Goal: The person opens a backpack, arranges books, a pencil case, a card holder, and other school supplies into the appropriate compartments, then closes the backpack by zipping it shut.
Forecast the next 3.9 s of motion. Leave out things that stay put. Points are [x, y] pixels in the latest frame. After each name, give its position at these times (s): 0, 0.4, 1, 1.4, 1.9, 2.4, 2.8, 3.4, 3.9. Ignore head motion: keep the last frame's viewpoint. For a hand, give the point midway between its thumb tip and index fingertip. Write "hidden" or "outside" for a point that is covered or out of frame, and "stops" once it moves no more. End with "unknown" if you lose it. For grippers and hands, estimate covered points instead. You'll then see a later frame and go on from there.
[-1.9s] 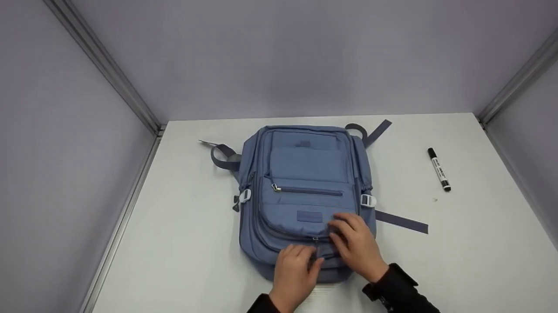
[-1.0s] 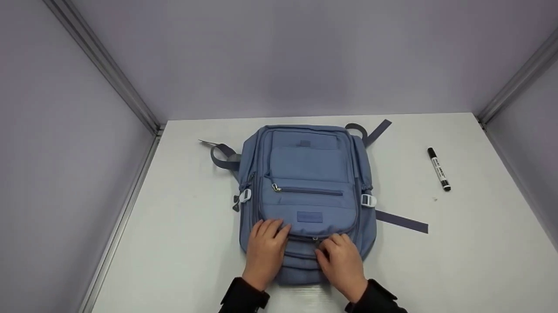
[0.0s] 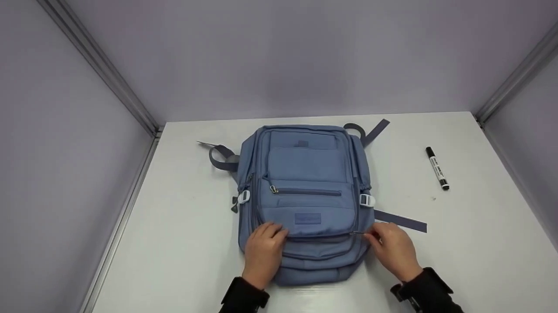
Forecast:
black and white marker: [438, 169] [438, 169] [438, 169] [438, 169] [438, 169] [438, 169] [440, 166] [436, 171] [422, 167]
left hand: [286, 230] [285, 230] [285, 232] [285, 233] [283, 230] [284, 232] [285, 228] [286, 215] [286, 177]
right hand: [366, 233] [371, 213] [367, 182] [363, 177] [371, 191] [411, 177] [439, 176] [439, 184] [426, 179]

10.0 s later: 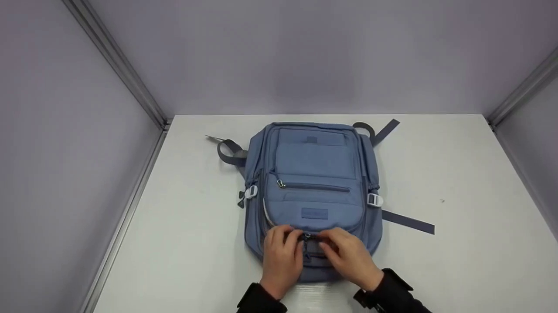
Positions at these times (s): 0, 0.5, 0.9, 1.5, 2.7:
left hand: [302, 234] [309, 243] [295, 245] [259, 225] [256, 165]

